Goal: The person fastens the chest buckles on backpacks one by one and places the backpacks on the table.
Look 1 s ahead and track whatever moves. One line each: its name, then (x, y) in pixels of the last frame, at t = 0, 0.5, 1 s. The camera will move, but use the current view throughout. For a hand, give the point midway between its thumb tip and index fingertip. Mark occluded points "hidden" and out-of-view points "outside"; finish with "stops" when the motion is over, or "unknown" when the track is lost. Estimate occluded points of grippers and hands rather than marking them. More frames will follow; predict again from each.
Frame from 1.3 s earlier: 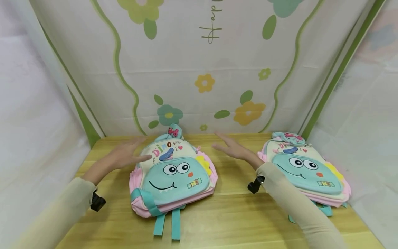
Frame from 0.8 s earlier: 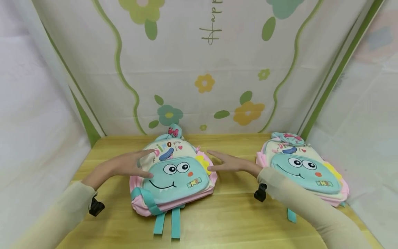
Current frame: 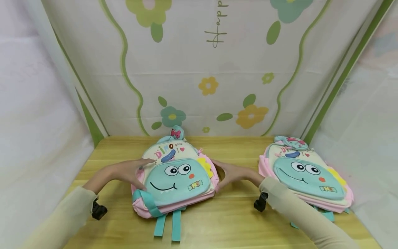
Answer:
right hand: (211, 174) (210, 170) (209, 164)

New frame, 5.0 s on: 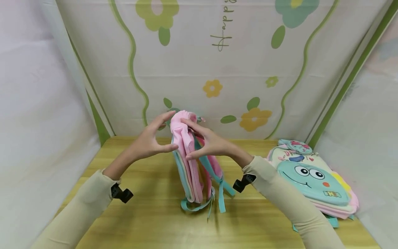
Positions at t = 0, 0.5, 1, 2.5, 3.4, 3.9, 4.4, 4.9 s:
pink and teal dinosaur backpack: (193, 159) (190, 159) (188, 158) (179, 156) (169, 155) (165, 156) (161, 159) (167, 165)
left hand: (176, 130) (177, 135) (175, 137) (160, 134) (146, 138) (142, 140) (136, 145) (138, 158)
right hand: (183, 138) (181, 137) (185, 142) (196, 162) (196, 171) (193, 176) (189, 181) (195, 181)

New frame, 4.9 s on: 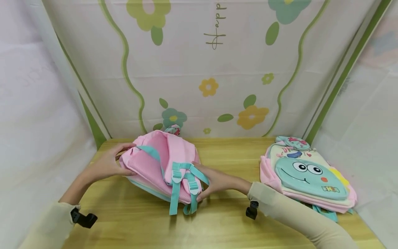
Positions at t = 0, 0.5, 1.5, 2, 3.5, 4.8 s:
pink and teal dinosaur backpack: (164, 166) (169, 169) (182, 170) (186, 169) (188, 169) (189, 170)
left hand: (134, 160) (138, 173) (151, 182) (155, 184) (161, 176) (205, 167)
right hand: (193, 182) (197, 184) (212, 182) (215, 178) (219, 176) (220, 176)

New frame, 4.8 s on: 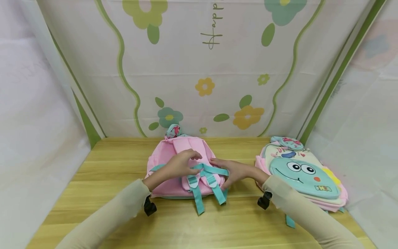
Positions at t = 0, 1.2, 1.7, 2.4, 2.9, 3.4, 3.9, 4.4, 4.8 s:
left hand: (200, 166) (205, 171) (202, 169) (196, 168) (186, 170) (180, 176) (178, 180) stops

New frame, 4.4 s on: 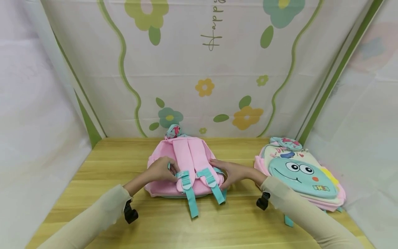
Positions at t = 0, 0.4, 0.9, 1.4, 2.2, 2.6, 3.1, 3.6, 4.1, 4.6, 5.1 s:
right hand: (215, 176) (214, 176) (214, 175) (209, 172) (195, 177) (197, 178) (196, 179) (196, 178) (197, 177) (198, 175) (197, 173)

